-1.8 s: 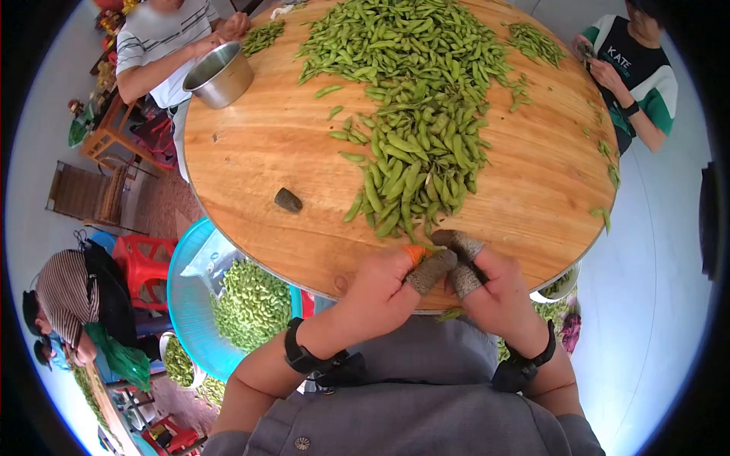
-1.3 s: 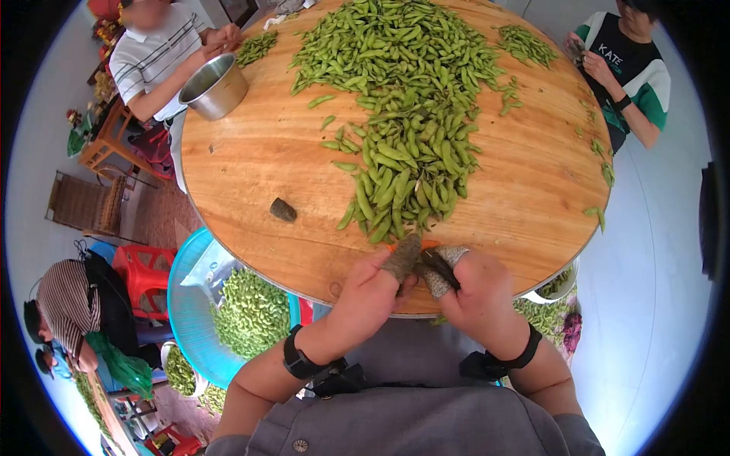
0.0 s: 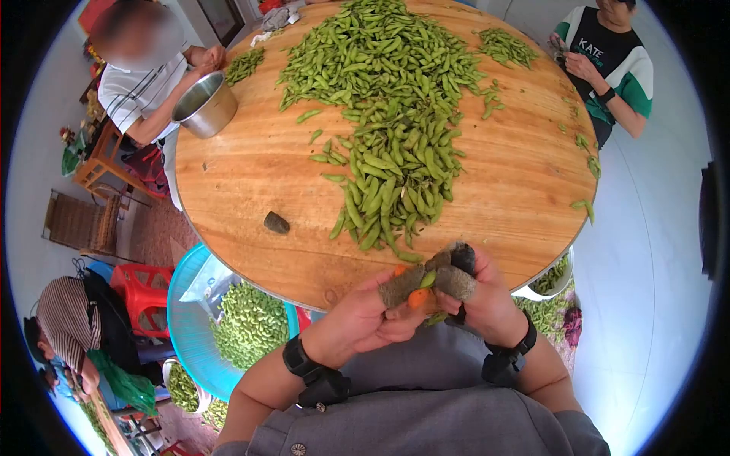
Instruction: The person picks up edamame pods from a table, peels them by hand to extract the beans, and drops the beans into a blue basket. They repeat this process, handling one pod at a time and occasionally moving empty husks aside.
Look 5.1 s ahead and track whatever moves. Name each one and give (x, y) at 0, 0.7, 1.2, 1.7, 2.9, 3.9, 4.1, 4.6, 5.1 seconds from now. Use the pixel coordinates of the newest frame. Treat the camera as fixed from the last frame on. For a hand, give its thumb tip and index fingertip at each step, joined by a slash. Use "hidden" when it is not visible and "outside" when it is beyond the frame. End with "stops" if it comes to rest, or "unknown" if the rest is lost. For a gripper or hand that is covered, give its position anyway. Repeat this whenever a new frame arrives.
green edamame pod: (428, 279) (428, 310) (428, 329) hidden hidden hidden hidden hidden hidden
green edamame pod: (406, 255) (406, 255) (406, 255) (406, 255) (424, 270) (410, 263) (406, 266) (404, 286) (409, 264)
left hand: (409, 283)/(424, 293) (407, 295)/(417, 290) (408, 331)/(421, 334) (395, 310)/(408, 331) (406, 285)/(415, 267) (399, 282)/(403, 264) (391, 283)/(397, 282) (401, 271)/(412, 272) (397, 258)/(411, 250)
right hand: (442, 270)/(437, 270) (429, 294)/(434, 276) (434, 307)/(432, 307) (421, 276)/(426, 259) (445, 283)/(424, 249) (443, 283)/(421, 262) (436, 287)/(410, 265) (440, 288)/(422, 260) (424, 281)/(435, 268)

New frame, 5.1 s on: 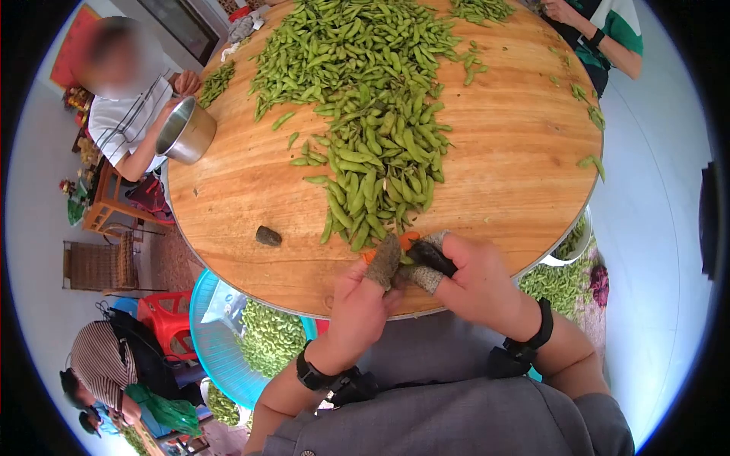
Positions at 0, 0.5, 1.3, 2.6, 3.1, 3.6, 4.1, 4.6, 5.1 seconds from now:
green edamame pod: (405, 259) (408, 278) (414, 278) (415, 256) (414, 257) (413, 258) (417, 299) stops
left hand: (386, 258)/(400, 247) (393, 281)/(407, 248) (389, 280)/(409, 261) (400, 272)/(408, 259) (406, 269)/(410, 267) (393, 288)/(410, 269) (329, 269)/(349, 247) (394, 285)/(403, 267) (389, 285)/(395, 262)
right hand: (420, 277)/(431, 261) (421, 274)/(419, 273) (429, 287)/(424, 278) (443, 280)/(418, 250) (430, 295)/(408, 269) (437, 290)/(414, 262) (384, 246)/(388, 226) (396, 257)/(397, 239) (432, 280)/(407, 238)

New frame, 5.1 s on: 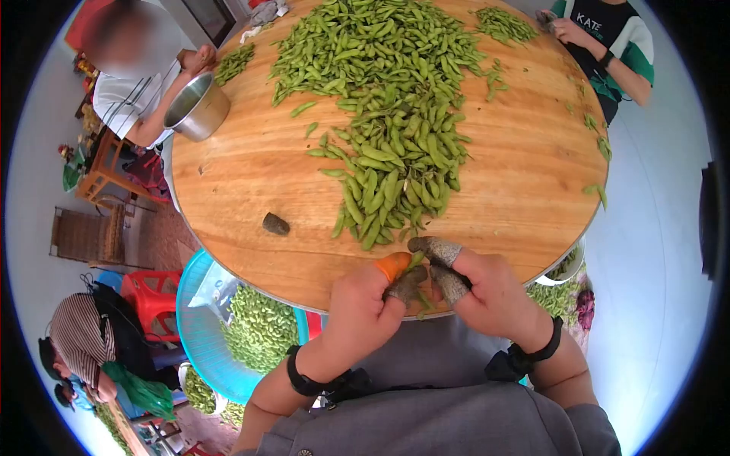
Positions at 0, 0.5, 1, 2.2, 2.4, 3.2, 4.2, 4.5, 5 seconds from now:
green edamame pod: (416, 260) (419, 261) (418, 266) (425, 274) (426, 250) (437, 258) (432, 252) (434, 262) hidden
left hand: (401, 286)/(409, 263) (403, 282)/(417, 261) (390, 293)/(407, 266) (411, 271)/(429, 247) (415, 266)/(433, 250) (413, 283)/(424, 257) (417, 281)/(425, 287) (405, 284)/(417, 290) (364, 257)/(389, 266)
right hand: (445, 284)/(426, 241) (446, 289)/(428, 245) (442, 281)/(420, 250) (440, 276)/(432, 275) (444, 276)/(448, 269) (447, 273)/(460, 259) (432, 281)/(431, 270) (442, 267)/(433, 270) (440, 210)/(452, 192)

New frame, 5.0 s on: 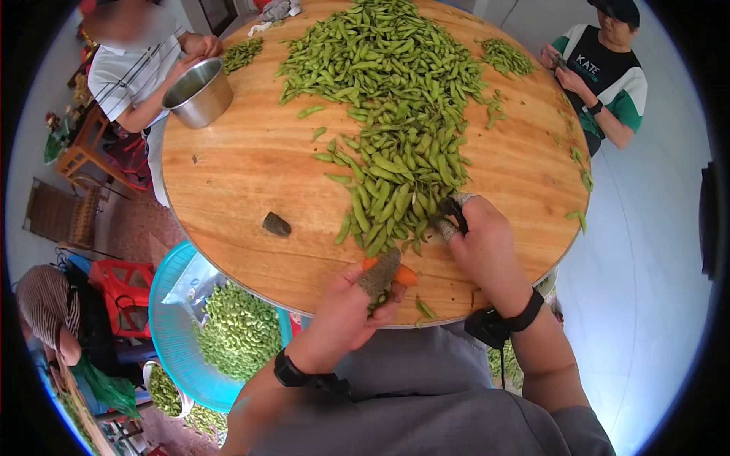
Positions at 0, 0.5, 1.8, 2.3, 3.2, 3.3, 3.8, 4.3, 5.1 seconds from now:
green edamame pod: hidden (437, 244) (437, 281) (437, 267) (473, 204) (482, 164) (460, 170) (442, 175) (446, 193)
left hand: (381, 263)/(402, 272) (401, 253)/(415, 259) (423, 303)/(437, 291) (423, 297)/(438, 283) (453, 238)/(472, 232) (478, 196)/(491, 192) (453, 198)/(460, 198) (450, 198)/(448, 202) (434, 179)/(436, 185)
right hand: (447, 224)/(458, 209) (463, 245)/(467, 232) (466, 290)/(438, 280) (468, 285)/(441, 257) (488, 192)/(464, 193) (492, 147)/(474, 153) (461, 152)/(450, 160) (455, 163)/(446, 162) (455, 154)/(449, 155)

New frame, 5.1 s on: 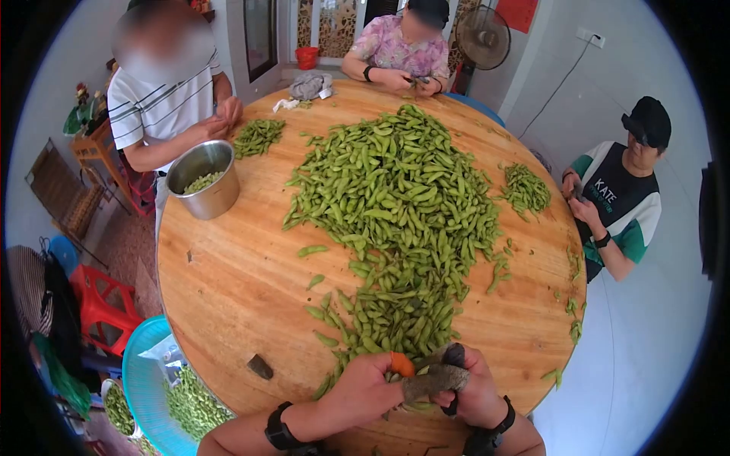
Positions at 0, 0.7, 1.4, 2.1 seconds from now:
green edamame pod: (420, 399) (430, 393) (425, 383) (419, 373)
left hand: (414, 380)/(415, 381) (415, 386)/(435, 378) (405, 364)/(408, 353) (410, 361)/(424, 351)
right hand: (439, 370)/(434, 368) (448, 371)/(445, 363) (420, 376)/(428, 357) (429, 378)/(430, 371)

